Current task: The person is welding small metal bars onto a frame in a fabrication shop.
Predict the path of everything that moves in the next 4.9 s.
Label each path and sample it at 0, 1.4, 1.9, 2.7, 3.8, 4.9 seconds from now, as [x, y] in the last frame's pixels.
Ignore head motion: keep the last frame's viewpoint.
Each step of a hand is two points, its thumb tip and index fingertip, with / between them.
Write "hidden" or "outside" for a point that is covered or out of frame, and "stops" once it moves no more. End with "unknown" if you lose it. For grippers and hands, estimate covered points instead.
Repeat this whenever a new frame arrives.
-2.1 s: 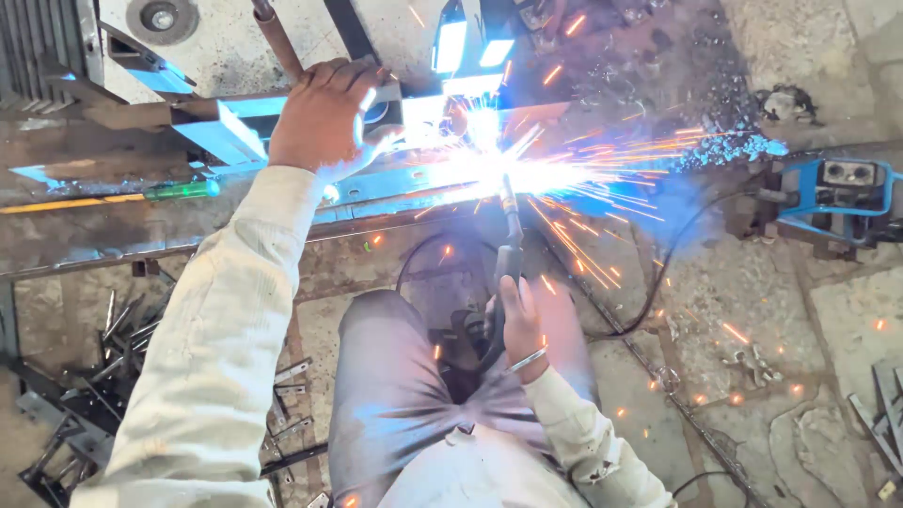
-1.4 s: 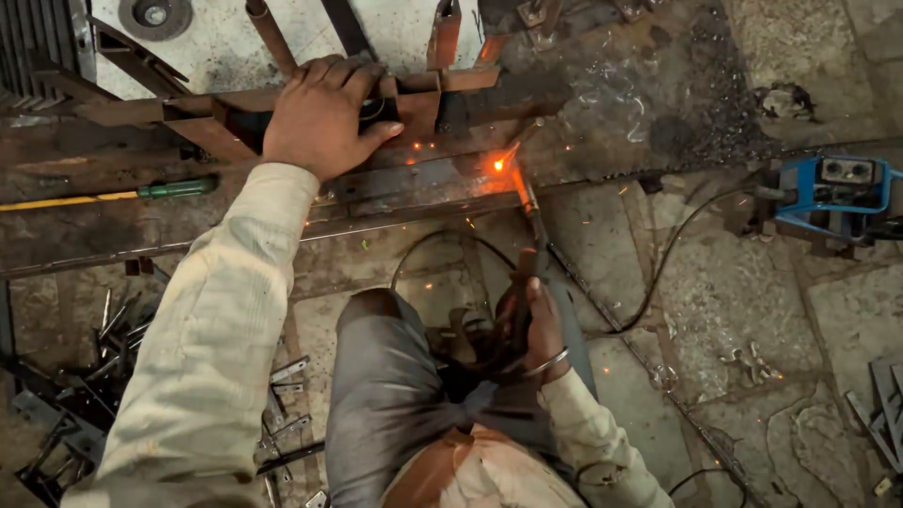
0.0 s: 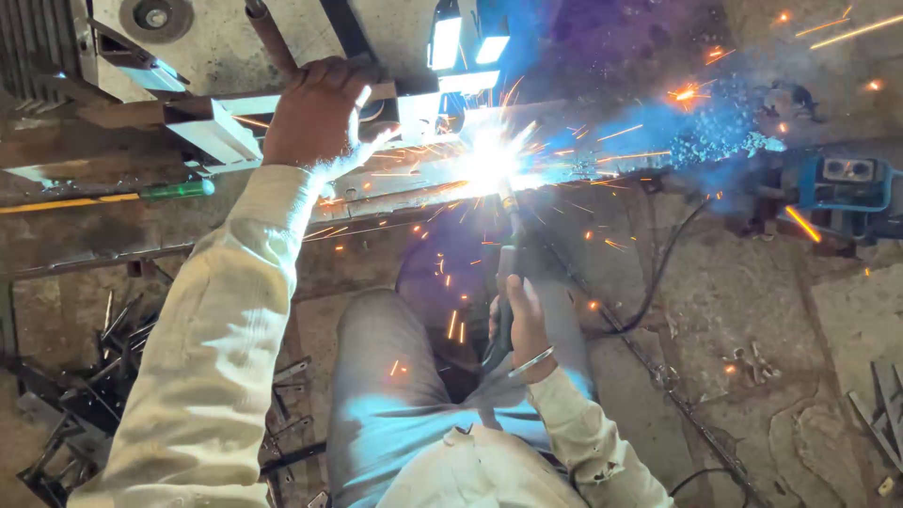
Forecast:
welding torch: [509, 262] [511, 262] [513, 262] [513, 261] [413, 288] [380, 277]
left hand: [392, 131]/[367, 76] [393, 128]/[374, 72] [391, 128]/[372, 72] [387, 132]/[363, 79] [385, 100]/[359, 62] [393, 96]/[365, 57]
right hand: [516, 278]/[501, 288] [519, 279]/[504, 287] [519, 279]/[503, 288] [519, 276]/[504, 287] [422, 305]/[414, 295] [387, 294]/[389, 295]

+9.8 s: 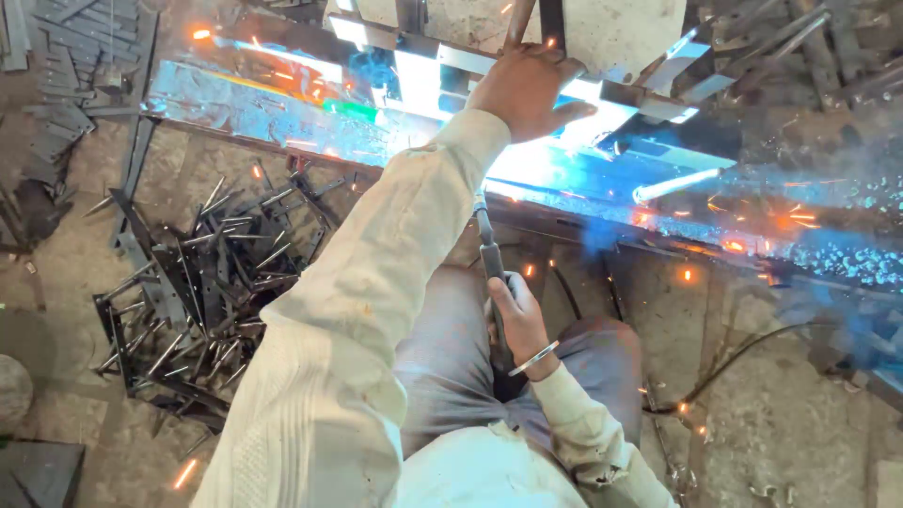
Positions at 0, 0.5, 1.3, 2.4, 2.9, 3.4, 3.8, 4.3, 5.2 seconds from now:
welding torch: [492, 261] [494, 261] [591, 329] [557, 313] [546, 310] [537, 308] [538, 305] [552, 304] [547, 331]
left hand: [591, 109]/[573, 67] [590, 108]/[573, 66] [589, 123]/[570, 82] [581, 143]/[566, 92] [582, 146]/[564, 93] [581, 145]/[565, 94] [581, 145]/[564, 95] [581, 143]/[557, 99] [519, 144]/[492, 123]
right hand: [495, 279]/[489, 283] [495, 280]/[489, 281] [566, 331]/[553, 324] [542, 315]/[531, 324] unknown

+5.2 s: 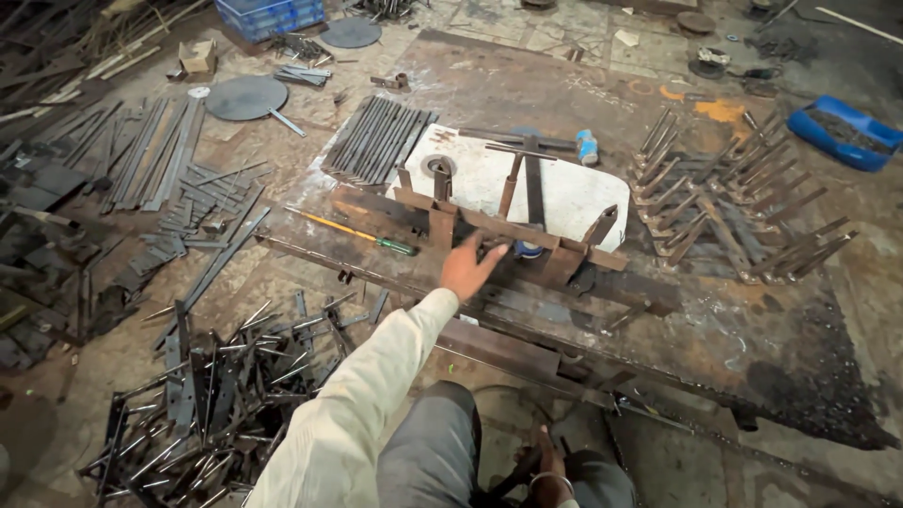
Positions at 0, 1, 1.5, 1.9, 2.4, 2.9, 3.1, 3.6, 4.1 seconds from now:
welding torch: [533, 454] [535, 453] [567, 418] [569, 417] [569, 413] [536, 430] [539, 431] [509, 426] [504, 411]
flat steel bar with two pins: [536, 309] [331, 337] [295, 433] outside outside hidden hidden hidden hidden
left hand: [504, 246]/[487, 236] [261, 279]/[264, 305] [302, 443]/[313, 465] [244, 439]/[259, 458] [133, 349]/[113, 368] [372, 317]/[363, 313] [456, 304]/[442, 295] [681, 332]/[668, 323] [742, 295]/[723, 284]
right hand: [546, 421]/[529, 439] [549, 422]/[526, 442] [558, 412]/[542, 426] [559, 411]/[543, 423] [554, 407]/[537, 421] [529, 421]/[510, 436] [522, 423]/[505, 439] [498, 412]/[484, 427] [492, 405]/[492, 417]

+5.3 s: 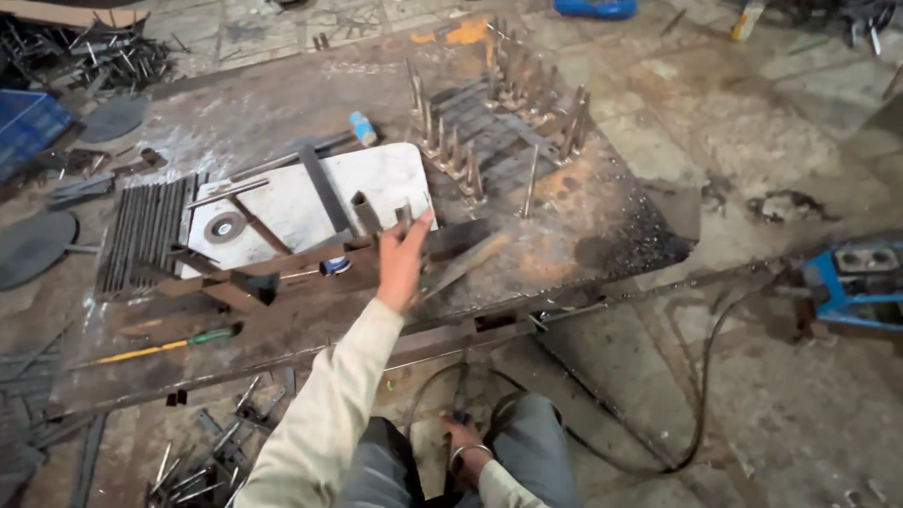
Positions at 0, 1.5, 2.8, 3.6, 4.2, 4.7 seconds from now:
welding torch: [460, 413] [470, 411] [481, 414] [482, 408] [524, 400] [472, 398]
rust-streaked flat steel bar with two pins: [463, 268] [383, 308] stops
left hand: [422, 214]/[425, 236] [332, 262]/[317, 260] [325, 264]/[310, 237] [348, 282]/[332, 249] [342, 284]/[327, 255] [344, 281]/[333, 247]
right hand: [443, 409]/[445, 419] [448, 404]/[458, 404] [459, 409]/[466, 428] [462, 408]/[465, 428] [517, 408]/[508, 416] [469, 414]/[465, 406]

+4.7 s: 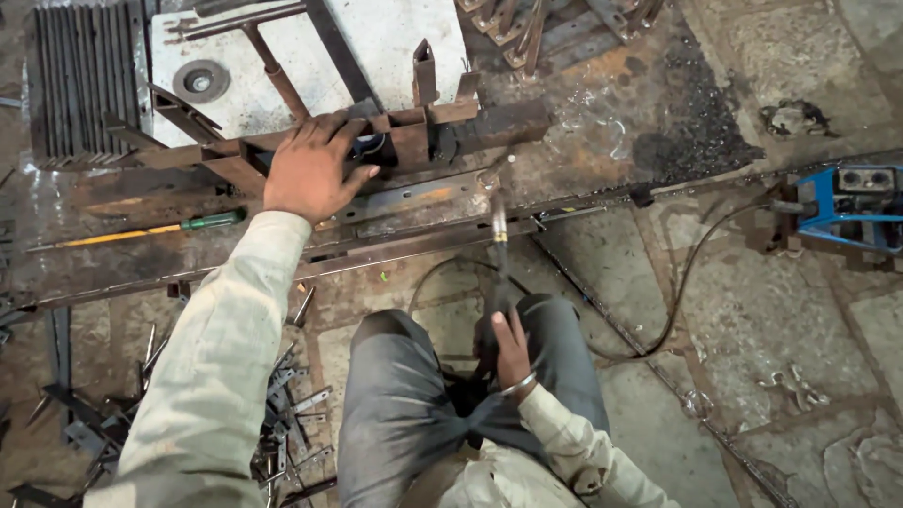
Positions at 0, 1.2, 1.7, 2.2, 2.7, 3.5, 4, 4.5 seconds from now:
welding torch: [502, 299] [477, 278] stops
right hand: [501, 316]/[492, 307] [472, 291]/[474, 294] [471, 291]/[473, 289] stops

